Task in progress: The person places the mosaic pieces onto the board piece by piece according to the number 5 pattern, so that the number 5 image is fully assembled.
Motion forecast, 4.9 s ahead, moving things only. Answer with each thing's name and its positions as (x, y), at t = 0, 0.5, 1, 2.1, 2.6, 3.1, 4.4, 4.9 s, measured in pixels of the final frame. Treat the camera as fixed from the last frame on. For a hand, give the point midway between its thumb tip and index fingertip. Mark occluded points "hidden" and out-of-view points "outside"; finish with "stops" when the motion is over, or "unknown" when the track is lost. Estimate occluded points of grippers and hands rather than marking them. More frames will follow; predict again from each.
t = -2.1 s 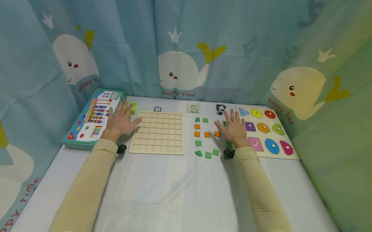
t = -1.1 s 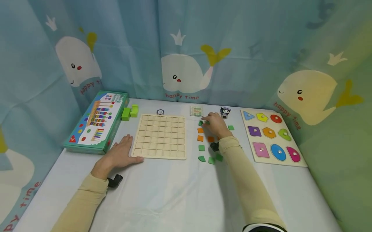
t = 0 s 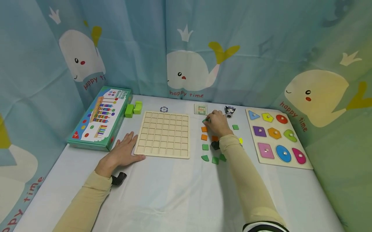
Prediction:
green quarter-circle mosaic tile: (205, 121) (186, 118) (161, 120) stops
orange square mosaic tile: (204, 129) (204, 129) (204, 129) (204, 129) (204, 129) (204, 128) (170, 124) (160, 124)
right hand: (213, 122) (194, 118) (170, 120) (187, 119) (213, 127) (212, 129) (177, 124) (167, 125)

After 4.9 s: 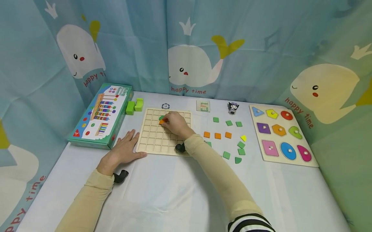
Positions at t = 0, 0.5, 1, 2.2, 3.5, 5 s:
orange square mosaic tile: (207, 135) (207, 135) (207, 135) (207, 134) (174, 127) (160, 129)
right hand: (169, 122) (168, 124) (180, 120) (214, 135) (181, 128) (167, 130)

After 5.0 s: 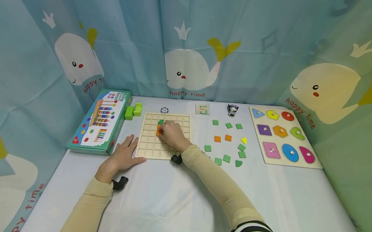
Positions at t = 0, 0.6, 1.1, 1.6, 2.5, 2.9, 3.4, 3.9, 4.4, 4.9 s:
green square mosaic tile: (215, 122) (215, 122) (215, 122) (215, 123) (215, 123) (216, 122) (204, 120) (181, 120) (168, 123) (166, 123)
right hand: (166, 134) (168, 135) (190, 133) (216, 124) (225, 123) (224, 122) (213, 119) (190, 120) (176, 122) (175, 123)

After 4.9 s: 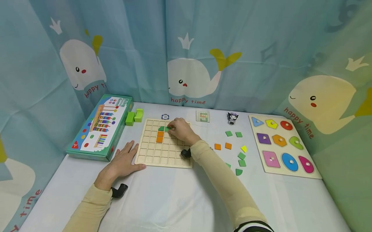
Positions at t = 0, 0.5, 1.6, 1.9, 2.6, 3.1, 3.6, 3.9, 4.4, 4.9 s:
green square mosaic tile: (228, 133) (228, 133) (229, 134) (229, 133) (211, 127) (193, 127) (179, 129) (175, 129) stops
right hand: (176, 129) (201, 128) (236, 134) (237, 134) (219, 128) (200, 127) (186, 129) (182, 130) (181, 130) (203, 128)

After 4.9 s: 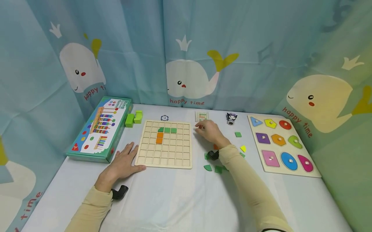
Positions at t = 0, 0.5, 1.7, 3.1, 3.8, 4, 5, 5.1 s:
green square mosaic tile: (238, 135) hidden (238, 134) (208, 130) (186, 130) (181, 130) stops
right hand: (203, 128) (232, 129) (245, 135) (215, 131) (193, 131) (189, 130) (193, 130) (198, 131)

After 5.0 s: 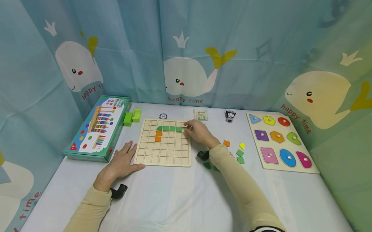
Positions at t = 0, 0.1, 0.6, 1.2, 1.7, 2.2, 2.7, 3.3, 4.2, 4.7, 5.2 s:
orange square mosaic tile: (216, 144) (216, 144) (216, 144) (216, 144) (213, 140) (206, 135) (189, 132) (172, 136) (164, 139) stops
right hand: (191, 128) (197, 129) (219, 136) (223, 144) (221, 141) (213, 137) (196, 133) (179, 137) (173, 139) (205, 136) (234, 142)

